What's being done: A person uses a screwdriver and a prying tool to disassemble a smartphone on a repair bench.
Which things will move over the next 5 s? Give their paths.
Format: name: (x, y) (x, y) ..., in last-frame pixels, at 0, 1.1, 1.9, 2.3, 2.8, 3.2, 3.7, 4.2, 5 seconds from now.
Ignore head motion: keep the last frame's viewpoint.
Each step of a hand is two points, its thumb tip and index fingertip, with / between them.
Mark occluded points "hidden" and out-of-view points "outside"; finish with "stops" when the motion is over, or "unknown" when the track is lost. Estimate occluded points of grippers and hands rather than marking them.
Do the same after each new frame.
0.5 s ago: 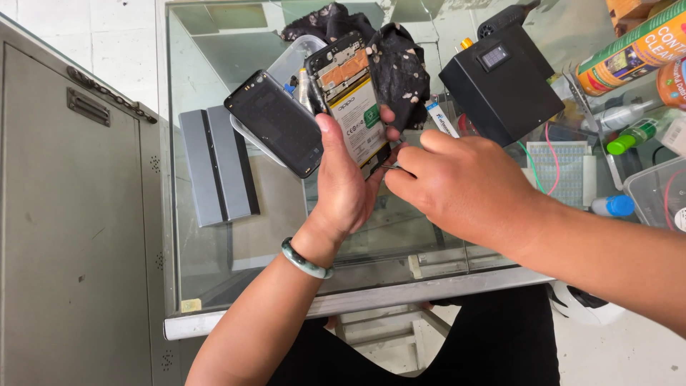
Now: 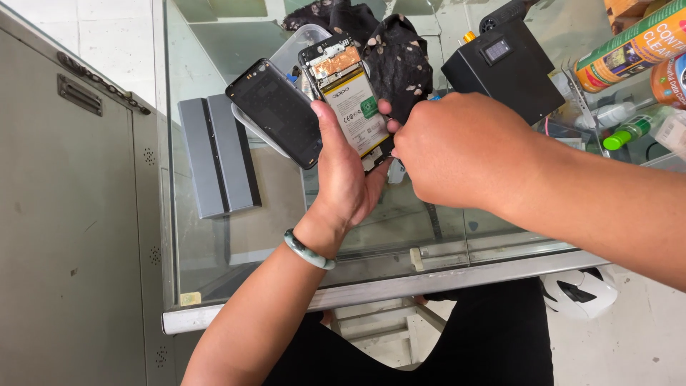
opened OPPO smartphone with exposed battery: (349, 103) (343, 114) (366, 158) (378, 161) (360, 152) (350, 146) (345, 143) (346, 137) (343, 137)
black screwdriver with yellow cap: hidden (407, 166) (433, 198) (421, 193) (423, 196) (421, 194) (419, 191) (416, 188) (440, 168)
left hand: (314, 102)/(373, 92) (305, 127)/(384, 83) (397, 188)/(420, 128) (397, 191)/(424, 141) (391, 196)/(410, 139) (393, 197)/(402, 133) (389, 199)/(392, 131) (389, 202)/(389, 125) (386, 203)/(386, 122)
right hand: (434, 157)/(436, 170) (419, 164)/(448, 185) (440, 188)/(446, 234) (429, 191)/(448, 230) (442, 192)/(452, 208) (413, 207)/(458, 229) (449, 184)/(465, 220) (429, 198)/(455, 215) (443, 177)/(455, 216)

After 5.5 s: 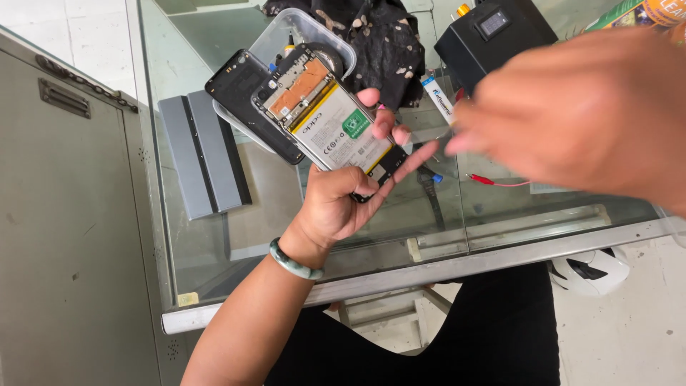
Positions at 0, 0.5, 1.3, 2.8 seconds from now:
opened OPPO smartphone with exposed battery: (330, 122) (327, 100) (345, 98) (394, 126)
black screwdriver with yellow cap: (446, 139) (451, 122) (458, 97) (483, 114)
left hand: (370, 194)/(373, 99) (375, 159)/(384, 91) (377, 155)/(383, 91) (341, 129)/(442, 139)
right hand: (464, 114)/(497, 122) (438, 66)/(439, 80) (454, 63)/(457, 38) (462, 105)/(448, 83)

